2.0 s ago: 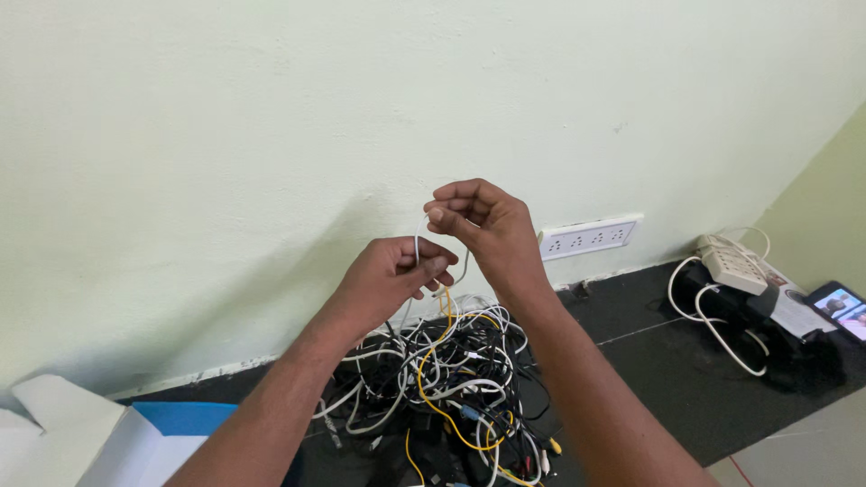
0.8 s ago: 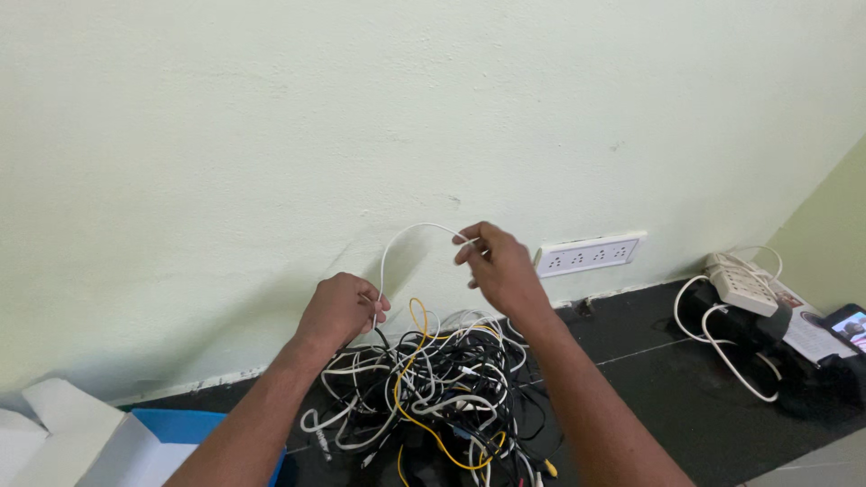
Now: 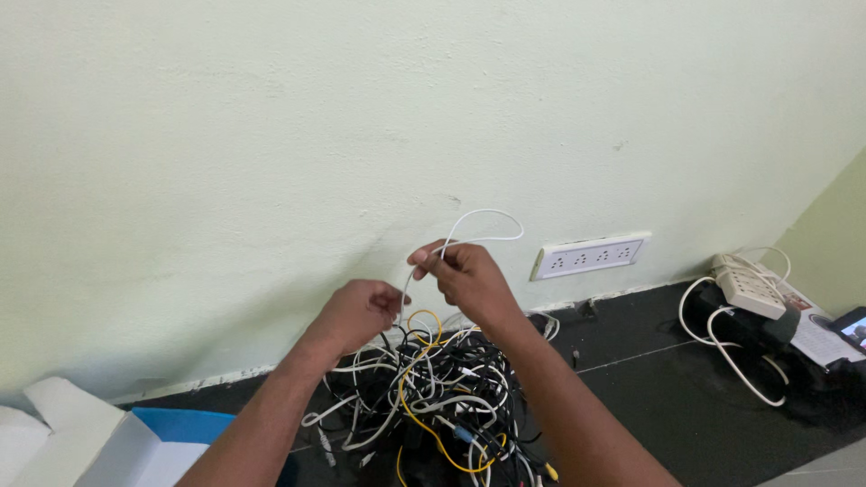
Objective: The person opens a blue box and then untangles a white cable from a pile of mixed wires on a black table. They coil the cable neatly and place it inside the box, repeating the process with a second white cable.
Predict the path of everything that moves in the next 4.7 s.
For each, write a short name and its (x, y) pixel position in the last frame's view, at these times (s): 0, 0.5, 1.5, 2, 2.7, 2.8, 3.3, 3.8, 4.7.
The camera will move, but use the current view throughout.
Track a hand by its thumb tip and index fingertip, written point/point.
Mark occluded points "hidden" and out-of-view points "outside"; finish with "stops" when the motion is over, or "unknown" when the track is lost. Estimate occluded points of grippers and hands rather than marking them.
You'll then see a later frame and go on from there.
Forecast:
white USB cable: (449, 237) (425, 252) (420, 258) (458, 248) (385, 252) (380, 253) (354, 271) (349, 279) (390, 251)
left hand: (396, 317)/(407, 301) (382, 281)/(378, 285) (395, 295)/(406, 287) (407, 310)/(406, 307) (380, 283)/(382, 290) (380, 281)/(382, 291) (388, 310)/(377, 292) (389, 328)/(368, 293) (373, 343)/(285, 301)
right hand: (419, 255)/(413, 269) (467, 263)/(455, 271) (415, 261)/(412, 241) (466, 241)/(464, 230) (404, 342)/(409, 337) (405, 342)/(410, 333) (421, 317)/(413, 312) (415, 322)/(414, 312) (419, 249)/(411, 238)

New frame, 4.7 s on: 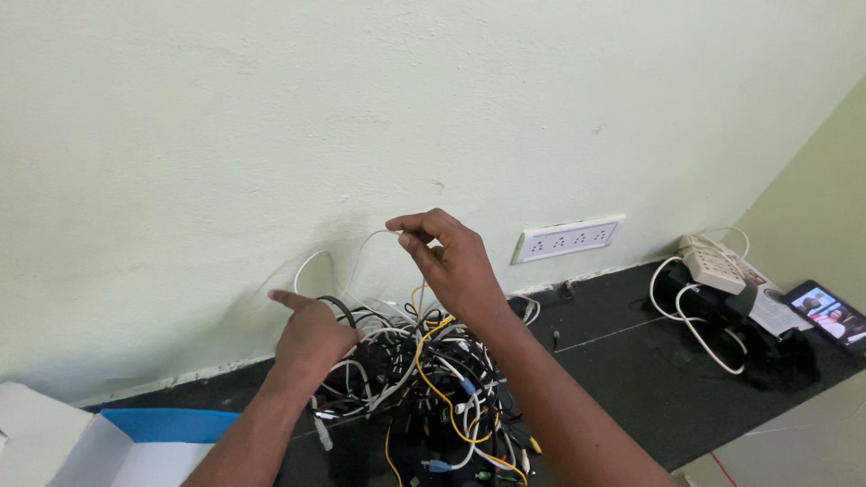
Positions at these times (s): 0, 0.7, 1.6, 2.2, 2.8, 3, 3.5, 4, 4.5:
white USB cable: (372, 241) (413, 262) (350, 272) (367, 270) (370, 235) (360, 242) (320, 211) (372, 141) (460, 244)
left hand: (358, 336)/(265, 297) (402, 329)/(400, 326) (337, 249)/(345, 248) (371, 277)/(378, 276) (372, 282)/(354, 229) (353, 257)/(365, 245) (323, 203)/(344, 206) (327, 274)/(337, 280) (353, 318)/(384, 309)
right hand: (401, 238)/(393, 227) (433, 261)/(428, 257) (419, 361)/(415, 353) (376, 292)/(375, 260) (385, 236)/(393, 221) (370, 238)/(375, 216) (356, 284)/(355, 279) (455, 198)/(456, 187) (611, 253)/(608, 248)

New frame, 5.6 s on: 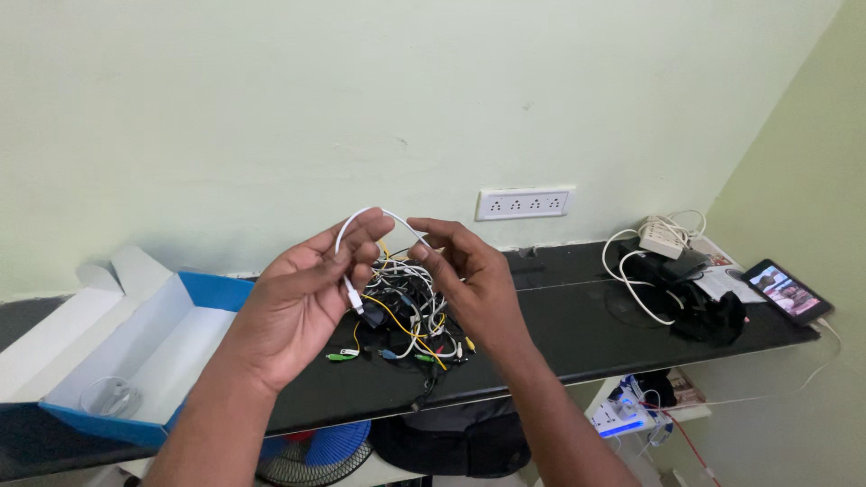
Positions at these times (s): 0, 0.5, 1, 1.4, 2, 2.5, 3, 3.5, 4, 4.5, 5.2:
white USB cable: (375, 216) (322, 252) (323, 314) (318, 361) (304, 362) (292, 292) (293, 309) (295, 316) (301, 314) (300, 315) (334, 347)
left hand: (343, 252)/(371, 218) (308, 257)/(325, 224) (327, 336)/(351, 300) (325, 349)/(354, 356) (302, 328)/(341, 362) (250, 286)/(311, 262) (273, 285)/(308, 277) (289, 291)/(321, 283) (293, 295)/(324, 274) (291, 294)/(326, 281) (340, 346)/(373, 348)
right hand: (417, 252)/(412, 226) (369, 292)/(376, 292) (329, 367)/(335, 353) (327, 357)/(331, 338) (342, 333)/(342, 319) (353, 338)/(332, 335) (314, 388)/(329, 379) (309, 395)/(309, 380) (318, 382)/(329, 379) (334, 390)/(329, 382) (330, 367)/(335, 351)

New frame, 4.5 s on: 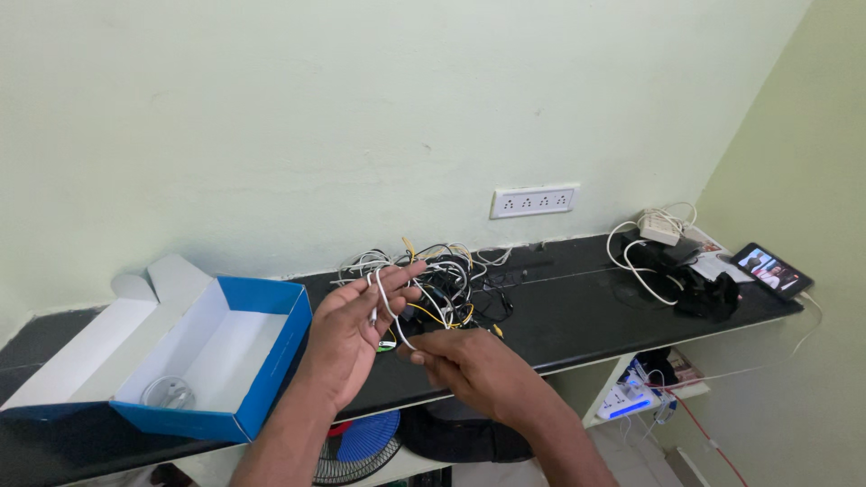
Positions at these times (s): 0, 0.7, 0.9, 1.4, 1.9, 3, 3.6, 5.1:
white USB cable: (383, 298) (418, 324) (412, 325) (392, 284) (361, 278) (394, 311) (390, 265) (382, 280)
left hand: (377, 278)/(398, 269) (421, 323)/(445, 325) (407, 313)/(439, 315) (368, 271)/(401, 261) (360, 269)/(380, 257) (391, 284)/(425, 309) (364, 249)/(414, 246) (376, 268)/(385, 297)
right hand: (423, 361)/(414, 356) (424, 338)/(423, 325) (432, 308)/(431, 297) (420, 299)/(405, 272) (386, 338)/(393, 333) (412, 294)/(427, 279) (431, 270)/(411, 272) (389, 281)/(392, 266)

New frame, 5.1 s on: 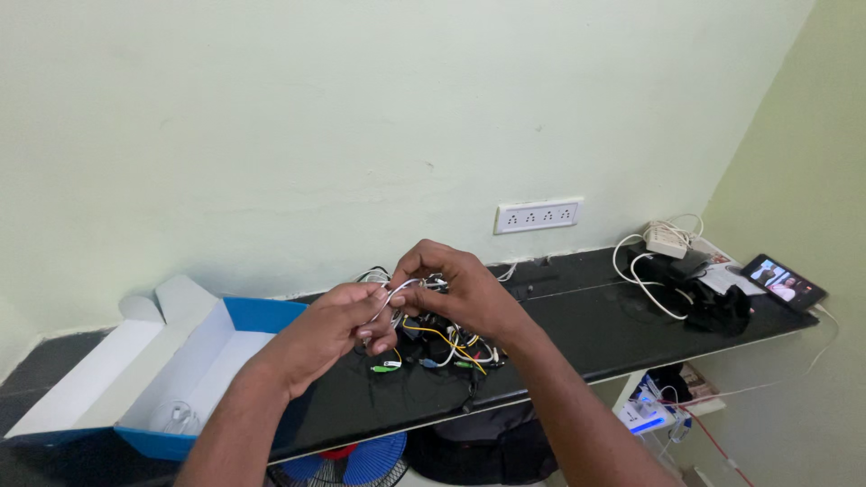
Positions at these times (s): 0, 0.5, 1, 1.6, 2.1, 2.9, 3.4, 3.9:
white USB cable: (390, 298) (373, 286) (361, 282) (365, 291) (354, 306) (319, 285) (299, 276) (378, 297)
left hand: (383, 285)/(393, 314) (366, 277)/(391, 302) (348, 265)/(377, 291) (356, 273)/(385, 304) (342, 279)/(364, 309) (306, 275)/(332, 286) (278, 272)/(309, 272) (336, 281)/(367, 305)
right hand: (396, 298)/(399, 283) (385, 277)/(374, 273) (375, 298)/(368, 278) (364, 274)/(362, 268) (377, 315)/(376, 303) (381, 338)/(377, 324) (394, 323)/(389, 320) (377, 302)/(375, 268)

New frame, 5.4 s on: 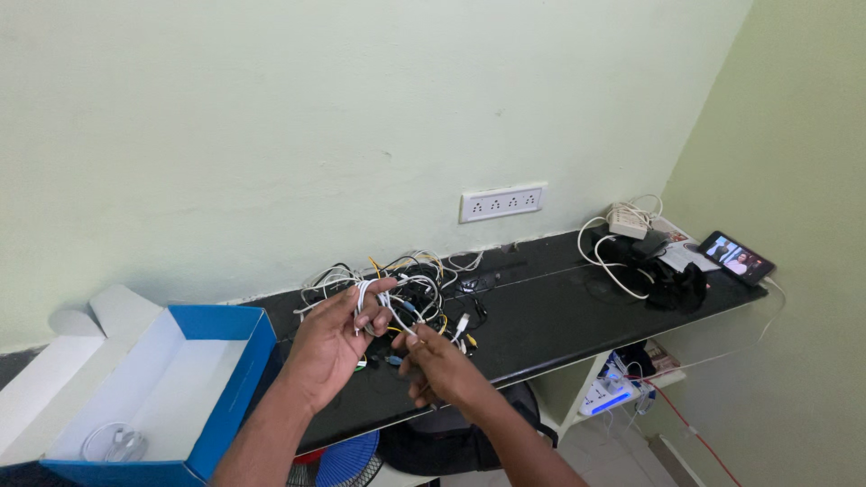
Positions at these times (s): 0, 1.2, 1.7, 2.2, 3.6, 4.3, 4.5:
white USB cable: (377, 302) (363, 328) (381, 336) (384, 339) (385, 327) (372, 345) (371, 341)
left hand: (354, 283)/(390, 285) (348, 306)/(369, 311) (382, 305)/(397, 337) (369, 307)/(376, 335) (384, 314)/(384, 291) (366, 328)/(367, 327) (365, 320)/(364, 322)
right hand: (411, 337)/(400, 352) (393, 338)/(385, 333) (399, 321)/(411, 309) (402, 328)/(394, 316) (407, 300)/(387, 305) (389, 343)/(381, 326) (388, 338)/(382, 307)

